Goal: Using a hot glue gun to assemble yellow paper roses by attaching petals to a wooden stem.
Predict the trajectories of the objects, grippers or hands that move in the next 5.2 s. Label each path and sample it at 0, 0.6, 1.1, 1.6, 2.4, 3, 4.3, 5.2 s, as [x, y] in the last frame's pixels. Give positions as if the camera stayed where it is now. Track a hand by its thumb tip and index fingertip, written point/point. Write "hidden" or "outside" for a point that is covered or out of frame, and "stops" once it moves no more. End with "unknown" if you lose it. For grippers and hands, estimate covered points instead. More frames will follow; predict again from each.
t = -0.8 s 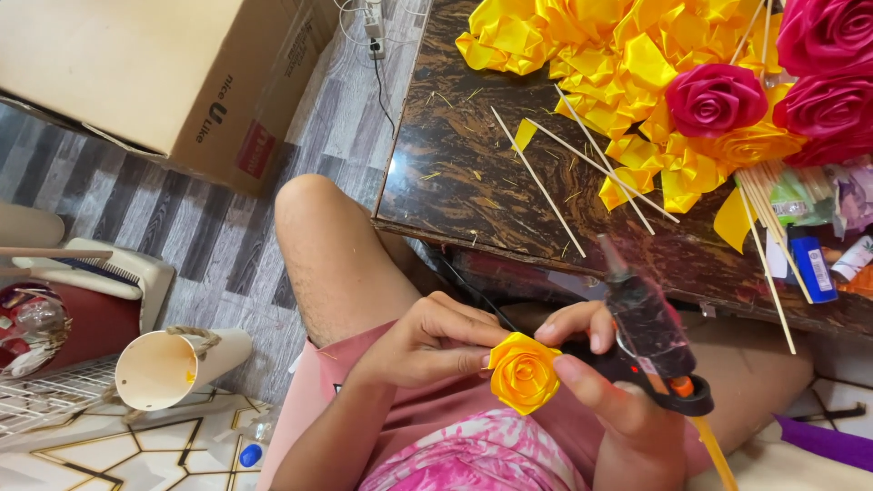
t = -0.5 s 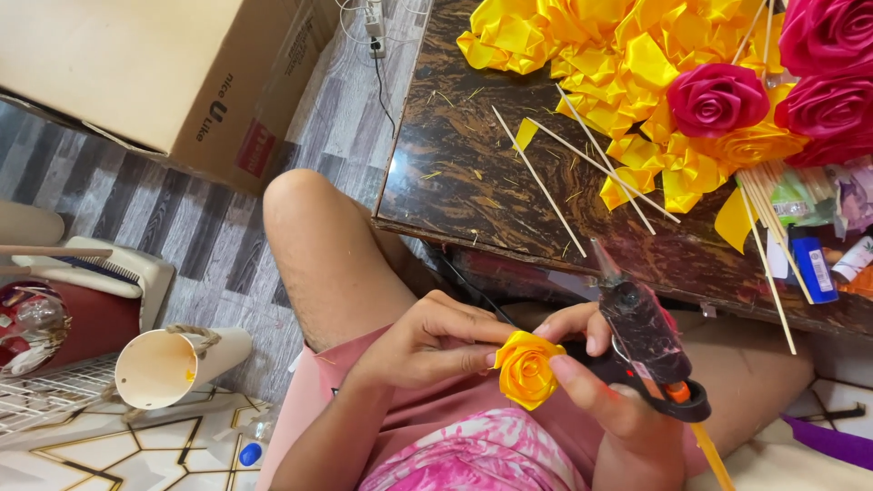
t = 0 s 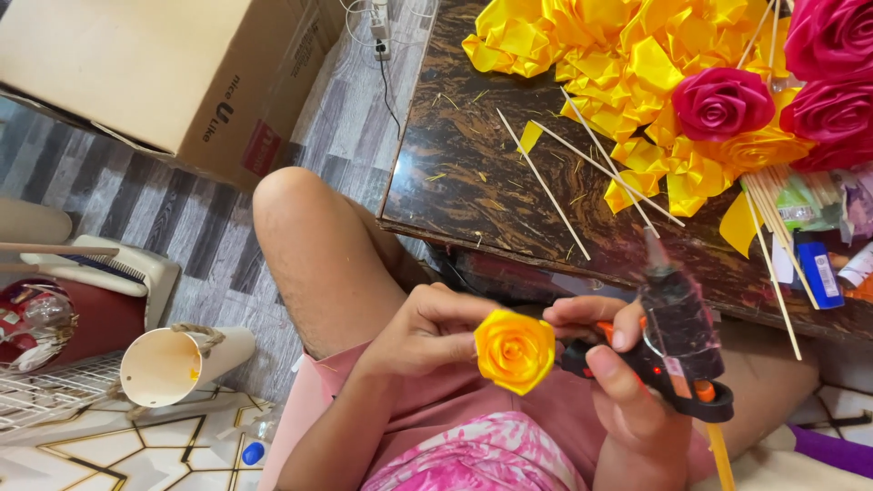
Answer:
yellow rose on a wooden stem: [514, 351] [517, 341] [516, 364] [505, 326] [492, 311] [479, 287] [464, 309] [517, 325]
black hot glue gun: [671, 341] [641, 328] [632, 328] [625, 337] [620, 329] [608, 381] [598, 390] [623, 341]
left hand: [488, 346]/[515, 318] [488, 340]/[506, 318] [488, 352]/[508, 333] [482, 318]/[494, 284] [483, 313]/[476, 280] [478, 308]/[475, 260] [453, 318]/[455, 278] [490, 311]/[496, 299]
right hand: [593, 354]/[613, 348] [569, 345]/[593, 341] [561, 351]/[588, 349] [551, 349]/[581, 346] [542, 329]/[580, 332] [558, 354]/[561, 359] [552, 362]/[558, 378] [549, 334]/[580, 345]

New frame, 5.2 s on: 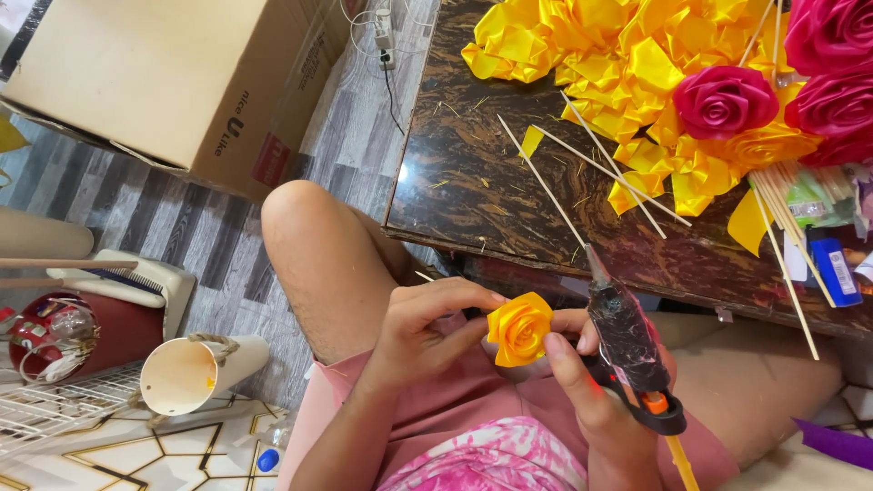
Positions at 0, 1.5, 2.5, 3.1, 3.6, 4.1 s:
yellow rose on a wooden stem: [520, 330] [359, 272] [479, 305] [398, 102] outside [515, 25]
black hot glue gun: [626, 344] [746, 350] [673, 335] [682, 335] [737, 350] [698, 336]
left hand: [493, 316]/[499, 304] [362, 283]/[344, 250] [468, 304]/[460, 278] [393, 130]/[404, 131] outside [510, 38]/[505, 44]
right hand: [553, 338]/[584, 349] [664, 316]/[701, 326] [586, 331]/[625, 333] [613, 320]/[635, 318] [652, 329]/[693, 331] [631, 332]/[657, 336]

